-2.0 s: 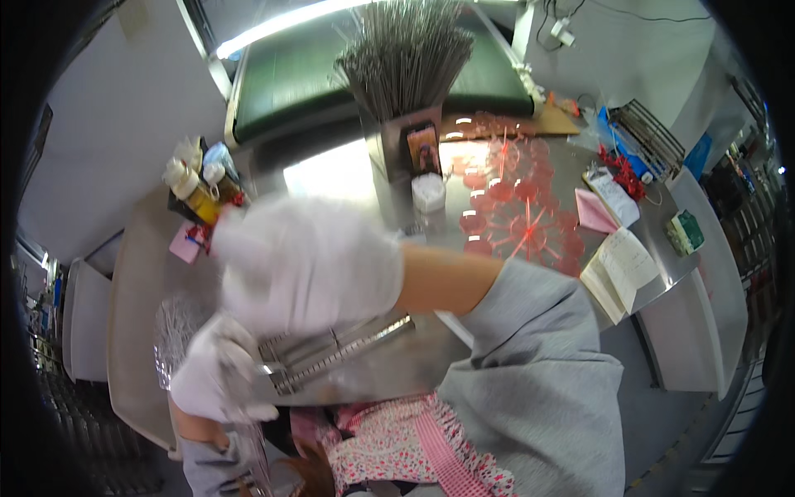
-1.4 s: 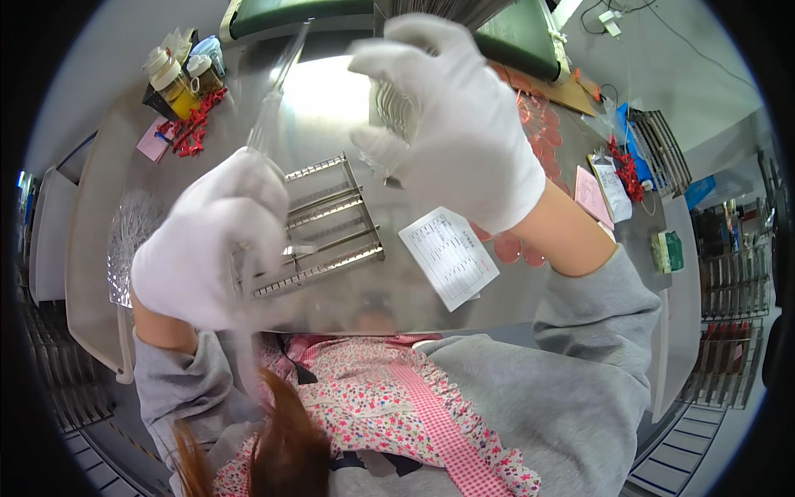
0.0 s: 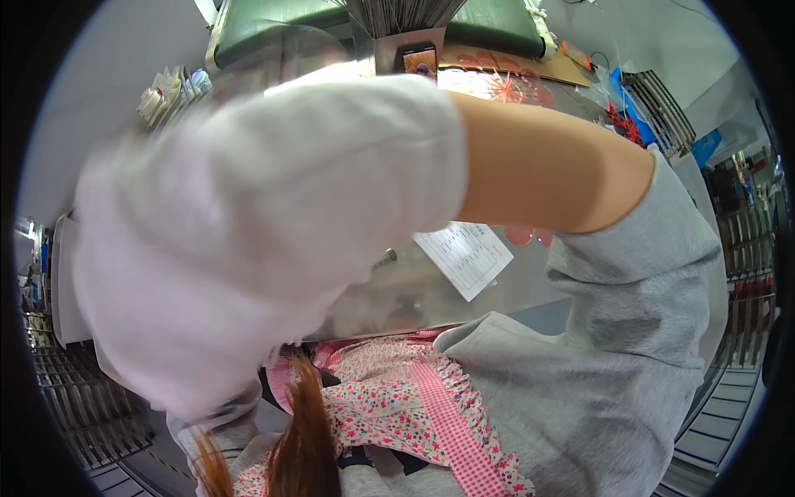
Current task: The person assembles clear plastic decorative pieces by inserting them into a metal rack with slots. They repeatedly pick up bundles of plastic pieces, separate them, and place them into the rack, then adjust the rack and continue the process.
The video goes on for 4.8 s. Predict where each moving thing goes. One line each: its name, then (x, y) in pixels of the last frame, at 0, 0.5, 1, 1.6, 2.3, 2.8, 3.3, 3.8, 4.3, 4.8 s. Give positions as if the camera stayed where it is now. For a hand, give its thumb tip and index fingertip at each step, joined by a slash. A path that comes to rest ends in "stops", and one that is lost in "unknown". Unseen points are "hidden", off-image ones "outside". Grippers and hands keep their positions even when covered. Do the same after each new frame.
clear plastic sprue bundle: (225, 338) (237, 362) (263, 306) (228, 279) (188, 326) (220, 294) (182, 311) (201, 293) hidden hidden
stack of clear lenses: (251, 134) (178, 161) (277, 175) (275, 178) (223, 220) (270, 212) (259, 246) (295, 266) (276, 275) (223, 302)
left hand: (254, 315)/(254, 188) (289, 312)/(285, 253) (282, 378)/(270, 322) (270, 318)/(243, 281) (243, 400)/(218, 349) (259, 356)/(248, 324) (220, 335)/(186, 294) (173, 292)/(175, 259) (156, 305)/(106, 293) (254, 314)/(223, 271)
right hand: (229, 154)/(223, 126) (221, 181)/(242, 158) (247, 204)/(228, 160) (273, 171)/(215, 152) (233, 240)/(195, 216) (276, 242)/(255, 219) (256, 277)/(235, 245) (295, 232)/(254, 237) (277, 305)/(251, 259) (272, 318)/(230, 254)

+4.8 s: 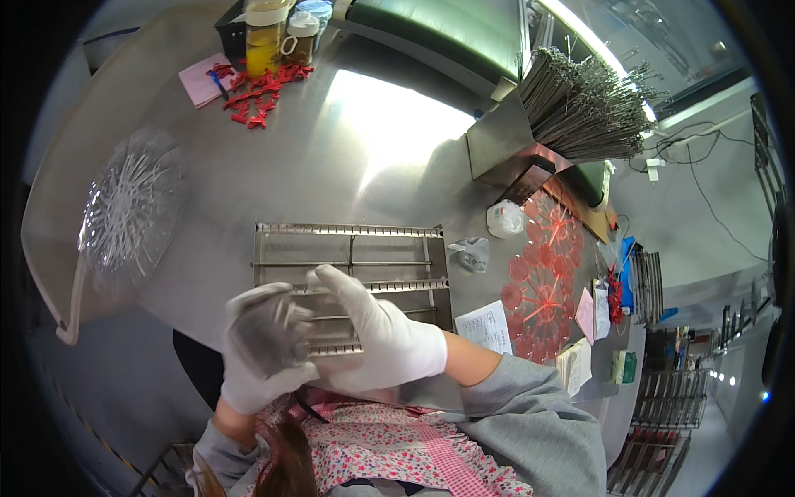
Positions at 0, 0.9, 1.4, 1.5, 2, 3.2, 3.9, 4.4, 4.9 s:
stack of clear lenses: (270, 333) (248, 252) (249, 254) (235, 257) (287, 306) (540, 213) (370, 229) hidden hidden
left hand: (324, 372)/(278, 287) (275, 262)/(242, 232) (273, 267)/(233, 229) (266, 270)/(228, 233) (298, 317)/(289, 270) (354, 274)/(373, 226) (306, 272)/(312, 208) (348, 299)/(377, 213) (407, 288)/(450, 229)
right hand: (328, 374)/(313, 282) (277, 244)/(268, 227) (352, 258)/(353, 240) (367, 257)/(368, 232) (337, 257)/(337, 238) (514, 213)/(538, 202) (369, 261)/(363, 246) (426, 280)/(424, 224) (560, 317)/(562, 327)

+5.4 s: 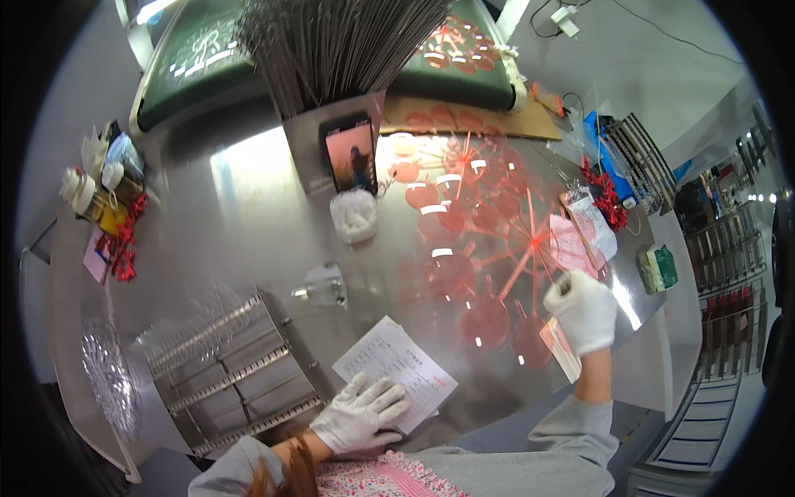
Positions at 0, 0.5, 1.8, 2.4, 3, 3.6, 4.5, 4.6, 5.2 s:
stack of clear lenses: (323, 287) (323, 287) (325, 288) (240, 427) (223, 422) (248, 400) (143, 448) (145, 456) (163, 459)
red plastic lens wheel: (528, 246) (461, 178) hidden hidden hidden hidden (255, 258) stops
left hand: (396, 437)/(403, 402) (392, 428)/(401, 396) (273, 440)/(262, 429) (240, 453)/(241, 383) (268, 441)/(213, 381) (234, 397)/(226, 382) (133, 455)/(130, 427) (138, 464)/(134, 437) (173, 452)/(149, 436)
right hand: (554, 280)/(559, 287) (468, 198)/(476, 194) (339, 292)/(344, 257) (255, 432)/(215, 403) (276, 428)/(234, 343) (281, 315)/(257, 311) (206, 415)/(178, 378) (196, 421)/(177, 400) (200, 419)/(177, 403)

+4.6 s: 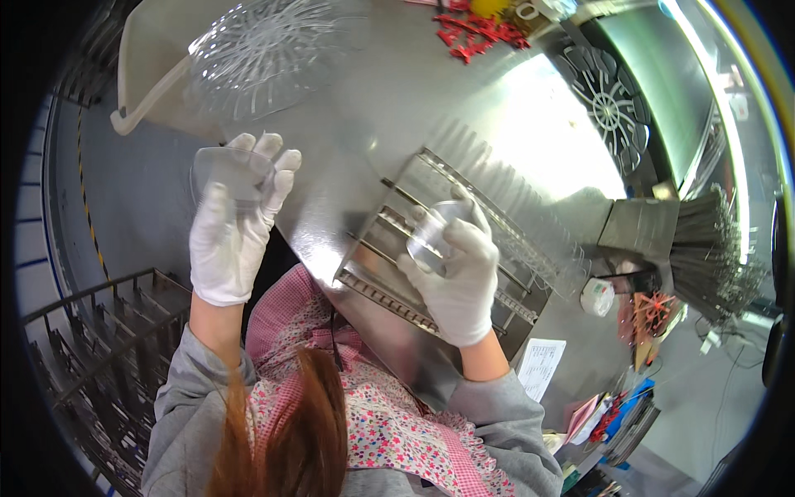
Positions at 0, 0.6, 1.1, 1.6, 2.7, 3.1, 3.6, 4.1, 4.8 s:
stack of clear lenses: (231, 178) (246, 212) (247, 215) (259, 211) (284, 242) (282, 241) (303, 328) (369, 359) (378, 325)
left hand: (220, 187)/(245, 137) (303, 237)/(268, 165) (297, 235)/(266, 175) (307, 233)/(278, 175) (330, 270)/(296, 193) (325, 266)/(289, 191) (356, 336)/(343, 293) (349, 341)/(360, 318) (356, 316)/(374, 266)
right hand: (404, 263)/(423, 227) (392, 255)/(408, 222) (384, 241)/(409, 209) (379, 235)/(393, 207) (366, 231)/(380, 187) (376, 245)/(400, 189) (389, 331)/(423, 250) (338, 370)/(349, 302) (366, 322)/(369, 315)

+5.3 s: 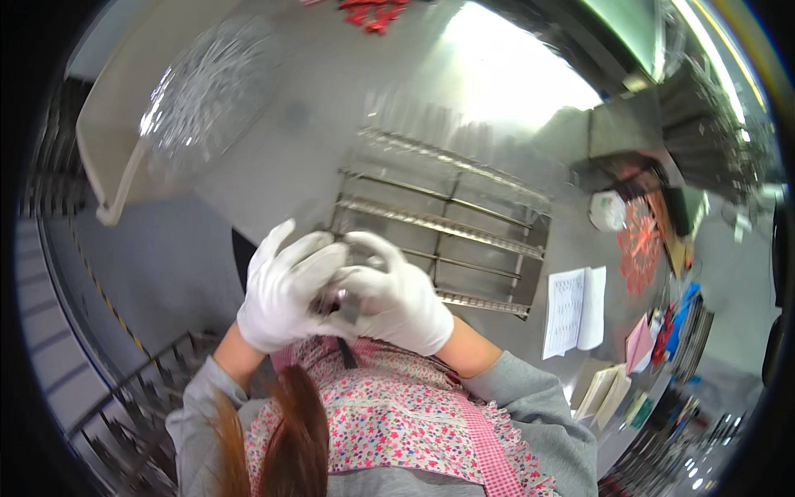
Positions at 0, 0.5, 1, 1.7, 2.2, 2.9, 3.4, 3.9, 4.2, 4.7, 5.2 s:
stack of clear lenses: (342, 298) (579, 235) (576, 232) (573, 230) (573, 230) hidden hidden hidden hidden hidden hidden
thin metal rod: hidden hidden hidden hidden hidden (273, 128) (334, 134) (357, 137) (341, 138) (331, 140) hidden
left hand: (355, 328)/(336, 255) (352, 321)/(337, 212) (472, 212)/(518, 164) (386, 187)/(405, 100) (352, 188)/(355, 140) (246, 114)/(253, 115) (271, 115)/(276, 117) (338, 120)/(333, 124) (293, 111)/(295, 120) (272, 116)/(279, 119) (290, 117)/(295, 128)
right hand: (342, 307)/(332, 281) (551, 244)/(587, 211) (541, 231)/(571, 187) (711, 121)/(722, 117) (488, 294)/(490, 262) (419, 200)/(408, 117) (405, 198)/(383, 114) (395, 183)/(372, 111) (483, 219)/(460, 146) (516, 224)/(536, 168) (494, 174)/(516, 124)

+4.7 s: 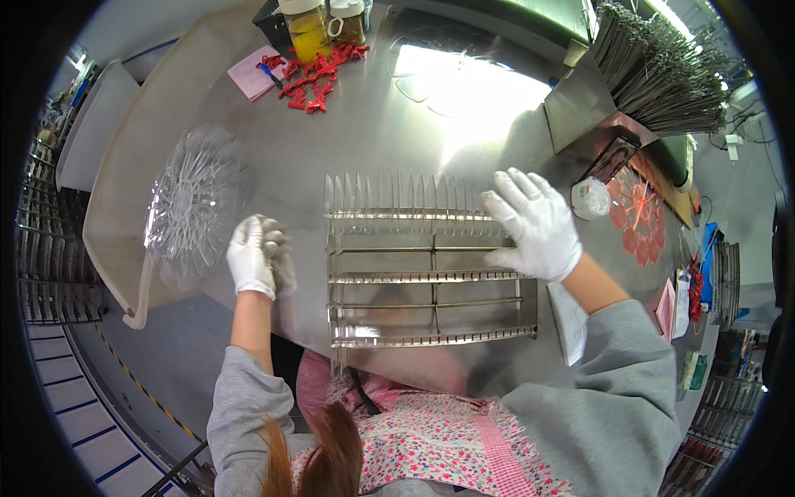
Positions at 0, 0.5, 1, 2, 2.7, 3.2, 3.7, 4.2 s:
clear plastic lens wheel: (453, 81) (453, 81) (453, 81) (477, 57) (195, 331) (156, 375) (163, 365) (201, 359)
clear plastic lens wheel: hidden hidden hidden (193, 208) (193, 208) (193, 202) (163, 190) (198, 272)
left hand: (252, 214)/(260, 215) (268, 212)/(276, 220) (326, 233)/(314, 223) (352, 241)/(341, 218) (190, 381)/(121, 292) (143, 394)/(109, 351) (148, 375)/(136, 350) (154, 363)/(121, 282)
right hand: (492, 252)/(489, 194) (456, 212)/(460, 158) (473, 180)/(481, 162) (480, 53)/(477, 55) (145, 336)/(190, 326) (172, 220)/(180, 209) (127, 191)/(132, 191) (187, 349)/(173, 332)

